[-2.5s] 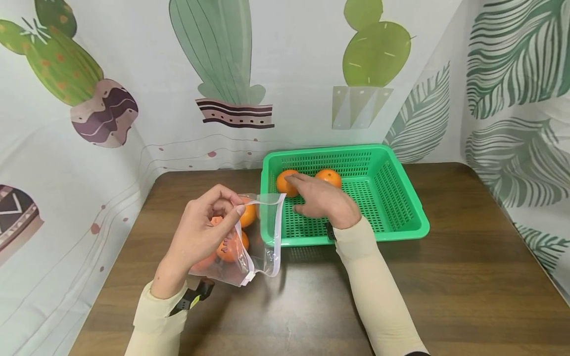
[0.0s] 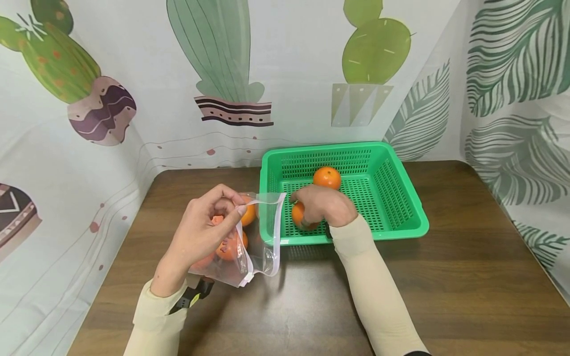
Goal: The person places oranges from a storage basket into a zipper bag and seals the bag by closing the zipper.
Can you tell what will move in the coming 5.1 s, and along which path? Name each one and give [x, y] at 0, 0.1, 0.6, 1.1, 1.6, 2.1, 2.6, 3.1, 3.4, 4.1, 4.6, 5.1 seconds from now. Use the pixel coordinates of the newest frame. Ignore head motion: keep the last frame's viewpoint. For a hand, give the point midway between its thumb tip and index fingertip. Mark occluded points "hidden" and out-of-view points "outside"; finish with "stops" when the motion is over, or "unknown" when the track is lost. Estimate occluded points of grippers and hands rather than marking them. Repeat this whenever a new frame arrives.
orange: [304, 215] [304, 214] [299, 203] [296, 186] [297, 182] [299, 188] [289, 206] [279, 218] [273, 224] [260, 238] [254, 241] [249, 244]
right hand: [300, 215] [302, 216] [295, 208] [291, 189] [293, 185] [295, 193] [283, 213] [273, 225] [268, 232] [255, 247] [248, 246] [242, 253]

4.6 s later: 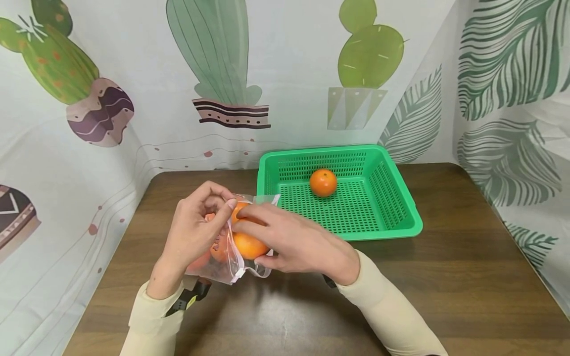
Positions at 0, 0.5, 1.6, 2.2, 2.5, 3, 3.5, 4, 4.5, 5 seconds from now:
orange: [252, 240] [246, 244] [246, 253] stops
left hand: [236, 204] [236, 204] [237, 206] [238, 208] [240, 209] [242, 210] stops
right hand: [245, 246] [239, 253] [254, 238] [287, 195] [323, 166] [326, 160] [319, 165] [312, 184] [314, 191] [315, 192]

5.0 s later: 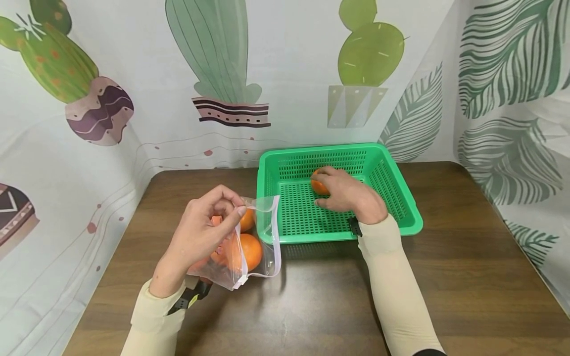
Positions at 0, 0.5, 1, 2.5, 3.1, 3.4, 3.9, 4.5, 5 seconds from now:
orange: [323, 182] [324, 184] [327, 190] [326, 209] [327, 211] [325, 211] [313, 209] [300, 208] [311, 214]
right hand: [315, 191] [316, 191] [317, 196] [324, 210] [325, 214] [324, 213] [320, 201] [311, 209] [308, 214]

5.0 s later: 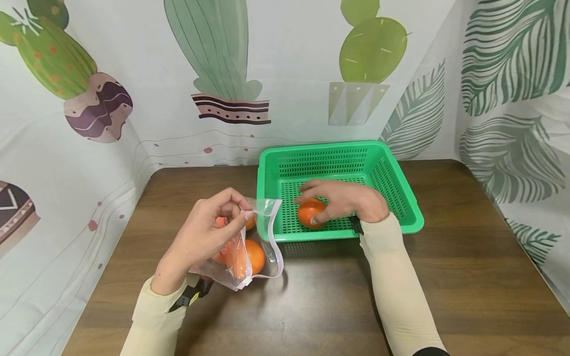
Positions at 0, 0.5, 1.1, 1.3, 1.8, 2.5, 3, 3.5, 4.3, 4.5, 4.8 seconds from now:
orange: [312, 213] [326, 216] [327, 214] [326, 209] [323, 202] [306, 210] [292, 223] [276, 236] [263, 241] [261, 240] [258, 232]
right hand: [309, 212] [320, 217] [326, 217] [325, 213] [321, 207] [304, 221] [289, 234] [275, 245] [259, 251] [258, 246] [255, 239]

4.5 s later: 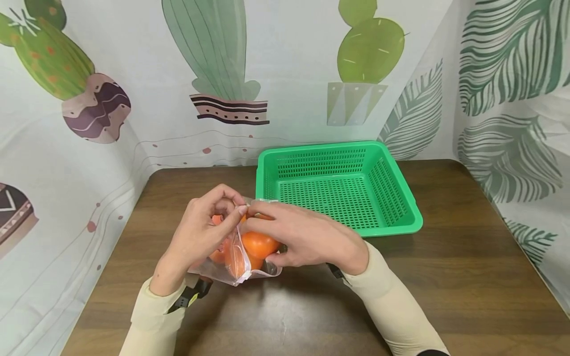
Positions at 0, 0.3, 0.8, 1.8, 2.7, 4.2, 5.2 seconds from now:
orange: [260, 240] [257, 233] [247, 231] [235, 221] stops
left hand: [246, 209] [245, 207] [238, 204] stops
right hand: [257, 246] [254, 239] [243, 239] [246, 228] [255, 235] [246, 268] [244, 273]

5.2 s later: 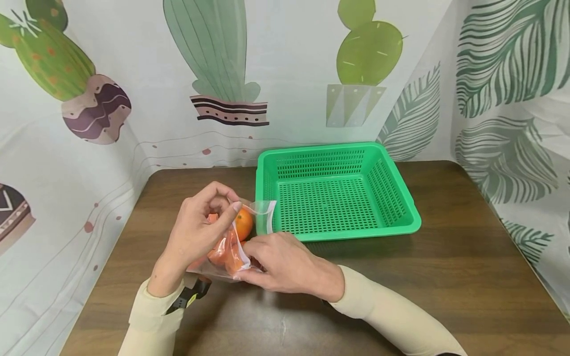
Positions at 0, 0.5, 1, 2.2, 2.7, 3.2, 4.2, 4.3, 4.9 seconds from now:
clear zipper bag: [232, 242] [231, 242] [230, 244] [227, 261] [237, 282] [250, 288] [265, 290] [266, 290] [276, 294]
orange: [240, 260] [240, 260] [240, 260] [250, 267] [267, 267] [279, 265] [285, 263] stops
orange: [238, 222] [238, 222] [238, 222] [237, 236] [234, 262] [236, 276] [246, 295] [247, 295] [253, 300]
left hand: [239, 205] [239, 206] [240, 208] [234, 218] [227, 230] [232, 246] [240, 269] [245, 276] [242, 284]
right hand: [244, 273] [250, 271] [251, 274] [256, 292] [280, 290] [288, 274] [299, 269] [304, 270] [312, 268]

